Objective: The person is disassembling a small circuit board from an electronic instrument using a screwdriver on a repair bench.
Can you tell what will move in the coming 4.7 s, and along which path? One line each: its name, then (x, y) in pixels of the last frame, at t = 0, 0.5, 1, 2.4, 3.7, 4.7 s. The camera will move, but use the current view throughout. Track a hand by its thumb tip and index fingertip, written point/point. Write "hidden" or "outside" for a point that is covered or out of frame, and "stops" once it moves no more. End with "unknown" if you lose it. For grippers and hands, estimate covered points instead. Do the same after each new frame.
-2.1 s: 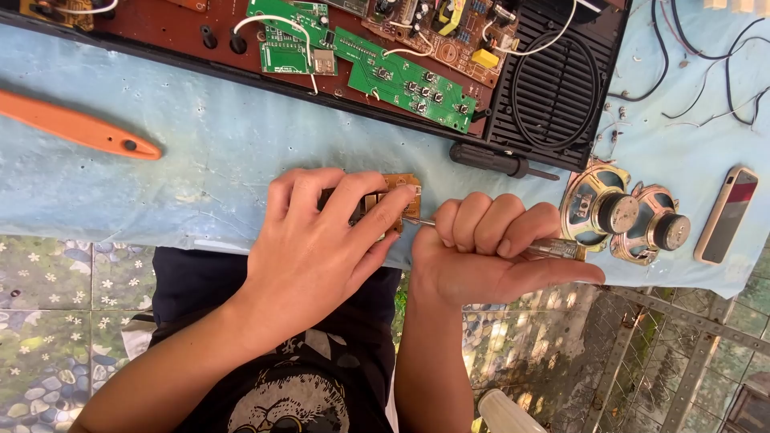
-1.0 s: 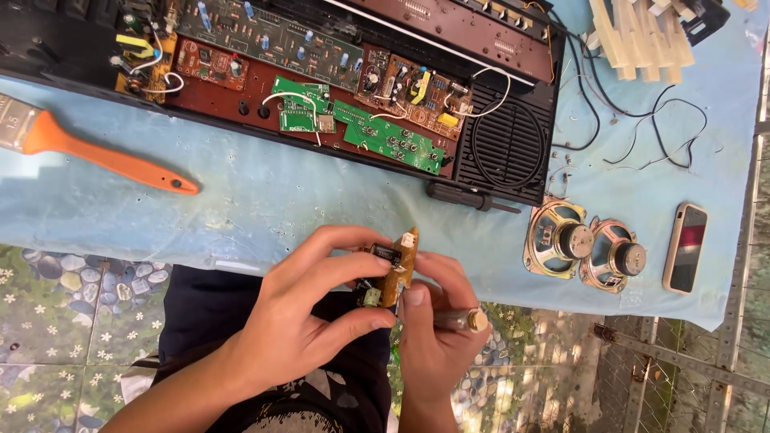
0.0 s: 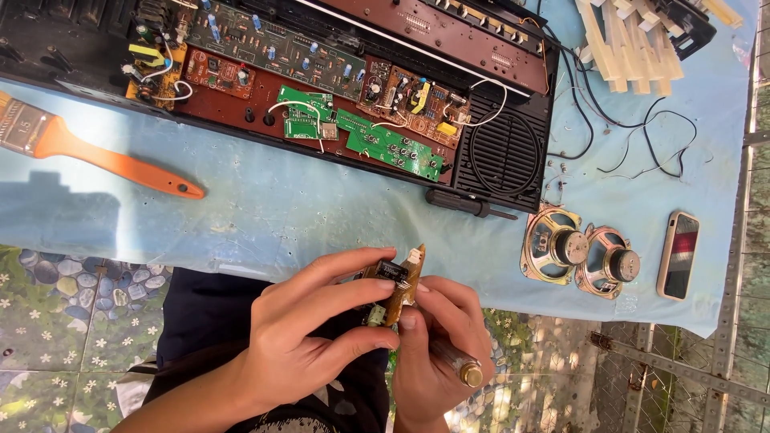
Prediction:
small orange-brown circuit board: (390, 286) (389, 288) (389, 289) (382, 272) (371, 226) (366, 225)
clear-handled screwdriver: (442, 349) (443, 351) (445, 346) (451, 328) (541, 250) (471, 233)
left hand: (395, 335)/(386, 284) (395, 335)/(394, 290) (395, 339)/(395, 293) (391, 312)/(369, 248) (381, 255)/(387, 216) (379, 241)/(390, 211)
right hand: (412, 308)/(418, 289) (415, 306)/(416, 293) (421, 306)/(416, 299) (430, 295)/(422, 301) (637, 271)/(550, 273) (551, 243)/(488, 243)

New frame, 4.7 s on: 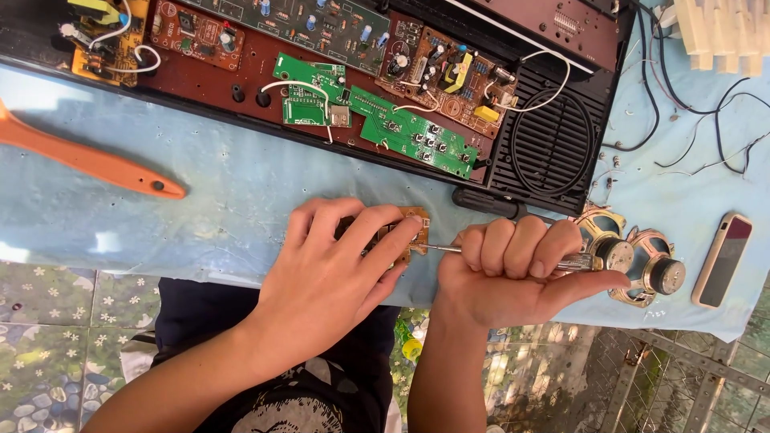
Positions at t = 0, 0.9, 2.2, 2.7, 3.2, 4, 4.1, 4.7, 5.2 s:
clear-handled screwdriver: (511, 257) (508, 269) (494, 267) (444, 281) (499, 254) (497, 236) (497, 237) (499, 234) (497, 227)
left hand: (397, 253)/(413, 221) (394, 245)/(413, 221) (393, 240)/(408, 222) (389, 239)/(405, 219) (395, 247)/(403, 226) (396, 246)/(409, 221) stops
right hand: (617, 287)/(532, 271) (614, 318)/(520, 282) (595, 318)/(510, 281) (494, 351)/(433, 291) (599, 283)/(520, 267) (591, 246)/(521, 247) (591, 245)/(519, 248) (594, 244)/(522, 240) (588, 231)/(519, 231)

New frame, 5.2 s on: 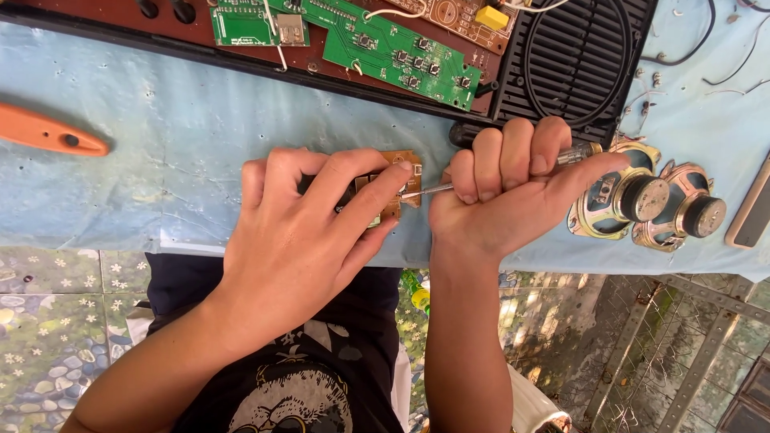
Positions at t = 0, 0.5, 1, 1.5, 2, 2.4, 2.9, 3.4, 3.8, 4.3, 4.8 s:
small orange-brown circuit board: (368, 185) (364, 187) (359, 192) (361, 192) (362, 195) (369, 196) (368, 197) (368, 196) (370, 201) stops
clear-handled screwdriver: (503, 171) (498, 183) (496, 186) (498, 186) (498, 186) (499, 190) (510, 225) (511, 228) (508, 226) (516, 246) (511, 235)
left hand: (387, 205)/(400, 166) (386, 206)/(398, 167) (380, 208)/(394, 170) (384, 213)/(394, 171) (385, 213)/(394, 177) (387, 218)/(398, 177) (386, 220)/(399, 177) (389, 222)/(397, 180) (389, 221)/(400, 186) stops
right hand: (620, 169)/(530, 174) (616, 185)/(535, 191) (615, 191)/(533, 193) (614, 193)/(533, 196) (620, 198)/(531, 194) (617, 206)/(526, 194) (637, 271)/(526, 229) (635, 274)/(529, 236) (637, 266)/(530, 230) (640, 291)/(531, 253) (636, 273)/(527, 239)

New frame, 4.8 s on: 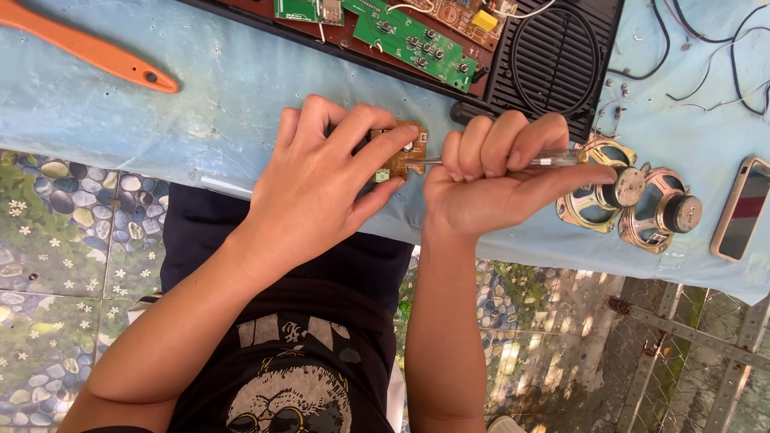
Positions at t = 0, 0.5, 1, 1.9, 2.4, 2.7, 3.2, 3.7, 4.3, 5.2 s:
small orange-brown circuit board: (384, 150) (382, 149) (380, 150) (381, 149) (382, 147) (379, 148) (383, 147) (409, 192) (418, 222) (379, 161)
clear-handled screwdriver: (499, 160) (491, 170) (492, 171) (493, 160) (486, 158) (453, 143) (523, 193) (485, 256) (480, 300) (490, 223)
left hand: (398, 176)/(409, 133) (395, 178)/(405, 131) (393, 174)/(402, 135) (394, 175)/(401, 133) (393, 166)/(396, 129) (397, 169)/(394, 126) (401, 183)/(399, 126) (411, 245)/(413, 168) (408, 261)/(411, 191) (388, 207)/(379, 141)
right hand: (599, 178)/(513, 166) (598, 200)/(515, 178) (596, 206)/(514, 180) (599, 182)/(521, 170) (581, 194)/(505, 166) (553, 176)/(456, 162) (493, 145)/(491, 148) (446, 220)/(445, 192) (441, 243)/(442, 239) (451, 197)/(443, 206)

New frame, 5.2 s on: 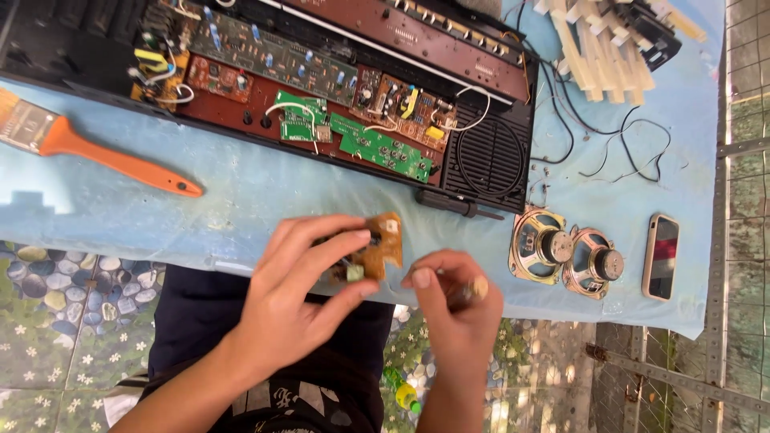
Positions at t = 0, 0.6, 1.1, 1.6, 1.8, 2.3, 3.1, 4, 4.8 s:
small orange-brown circuit board: (367, 249) (360, 221) (347, 210) (347, 210) (347, 210) (347, 210) (353, 188) (346, 185) (347, 185)
clear-handled screwdriver: (451, 289) (474, 134) (572, 184) (538, 248) (524, 244) (484, 235) (443, 229) (434, 218) (445, 220)
left hand: (375, 282)/(366, 236) (381, 262)/(377, 202) unknown
right hand: (420, 270)/(416, 277) (450, 123)/(442, 136) (658, 143)/(581, 160) (615, 230)/(546, 233) (613, 245)/(528, 235) (564, 243)/(497, 247) (511, 244)/(449, 246) (496, 229)/(439, 238) (516, 229)/(460, 236)

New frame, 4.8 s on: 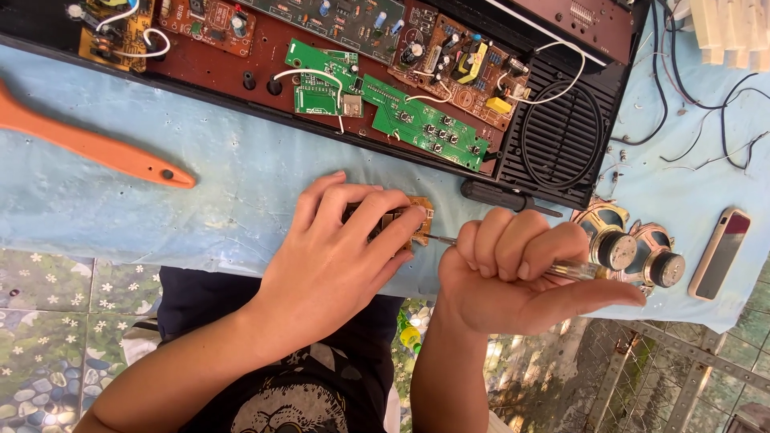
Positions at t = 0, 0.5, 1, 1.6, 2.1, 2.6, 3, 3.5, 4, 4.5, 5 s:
small orange-brown circuit board: (390, 223) (383, 223) (378, 220) (359, 222) (354, 221) (351, 220) (354, 219) (353, 221) (356, 221) (342, 221) (354, 234)
clear-handled screwdriver: (511, 256) (506, 262) (493, 258) (478, 259) (488, 258) (495, 262) (486, 256) (483, 257) (480, 256) (456, 266) (414, 265)
left hand: (403, 245)/(415, 215) (401, 245)/(415, 216) (401, 241)/(414, 216) (401, 239)/(408, 216) (401, 242)/(407, 214) (397, 238)/(407, 213) (399, 243)/(407, 211) (400, 242)/(407, 212) (400, 243)/(404, 214) (393, 227)/(402, 215) (391, 246)/(405, 222)
right hand: (623, 303)/(527, 275) (612, 310)/(512, 280) (591, 311)/(499, 275) (572, 309)/(478, 275) (583, 313)/(489, 280) (585, 320)/(502, 283) (586, 308)/(495, 277) (577, 310)/(488, 278) (570, 308)/(480, 275) (525, 325)/(449, 277) (434, 308)/(403, 275)

